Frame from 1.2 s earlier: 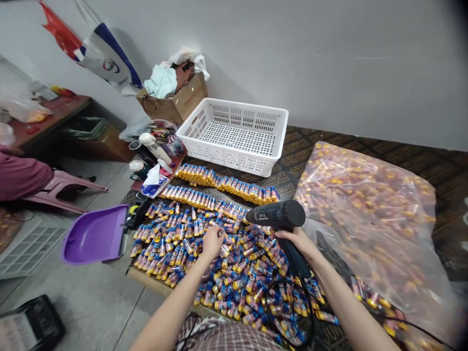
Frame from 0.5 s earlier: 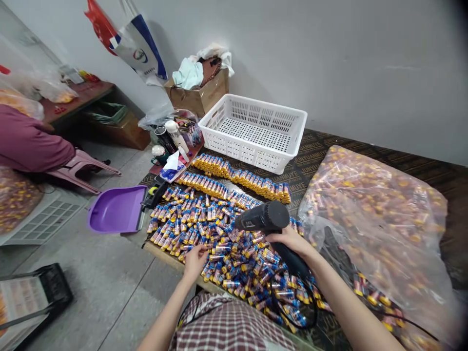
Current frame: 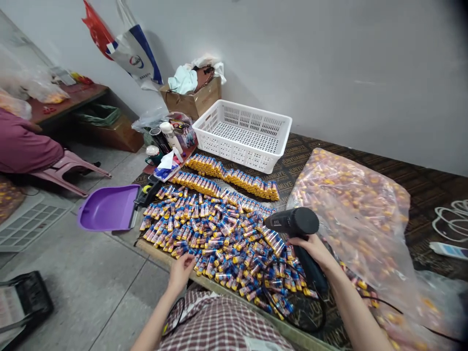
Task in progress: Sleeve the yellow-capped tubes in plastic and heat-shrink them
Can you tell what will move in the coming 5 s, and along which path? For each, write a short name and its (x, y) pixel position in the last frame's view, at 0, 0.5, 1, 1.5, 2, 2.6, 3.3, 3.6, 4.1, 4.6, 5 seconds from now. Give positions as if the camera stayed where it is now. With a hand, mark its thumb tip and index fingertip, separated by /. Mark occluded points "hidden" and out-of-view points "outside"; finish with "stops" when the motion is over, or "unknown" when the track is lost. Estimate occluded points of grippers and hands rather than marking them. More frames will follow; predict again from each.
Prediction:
black heat gun: (297, 225) (242, 193) (201, 165) (187, 158) (243, 181) (220, 172) (222, 174) (209, 166) (197, 160) (176, 157) (178, 158)
left hand: (196, 260)/(196, 261) (180, 252)/(182, 252) (141, 222)/(145, 223) (154, 208)/(157, 209) (211, 182)/(210, 178) (192, 181)/(194, 179) (184, 185)/(187, 185) (187, 178)/(180, 169) (179, 187)/(176, 180) (167, 203)/(168, 196) (160, 206)/(162, 204)
right hand: (289, 240)/(289, 239) (234, 204)/(233, 208) (193, 175)/(195, 178) (180, 168)/(183, 170) (231, 188)/(235, 191) (211, 180)/(214, 181) (214, 181)/(215, 183) (202, 174)/(204, 176) (191, 169)/(193, 171) (172, 166)/(173, 169) (173, 169)/(175, 171)

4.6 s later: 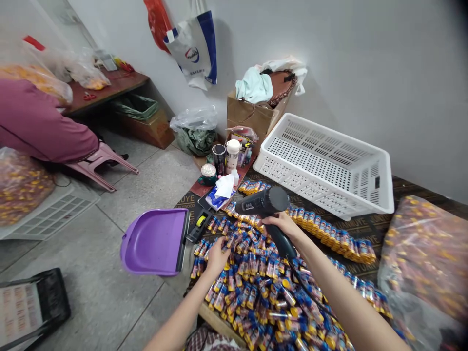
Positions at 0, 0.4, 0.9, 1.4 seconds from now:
black heat gun: (268, 206) (273, 211) (355, 257) (309, 244)
left hand: (227, 250)/(227, 238) (220, 254)/(220, 249) (221, 260)/(222, 255) (221, 263)/(222, 259)
right hand: (264, 222)/(261, 223) (270, 229)/(268, 229) (344, 268)/(338, 267) (301, 260)/(296, 256)

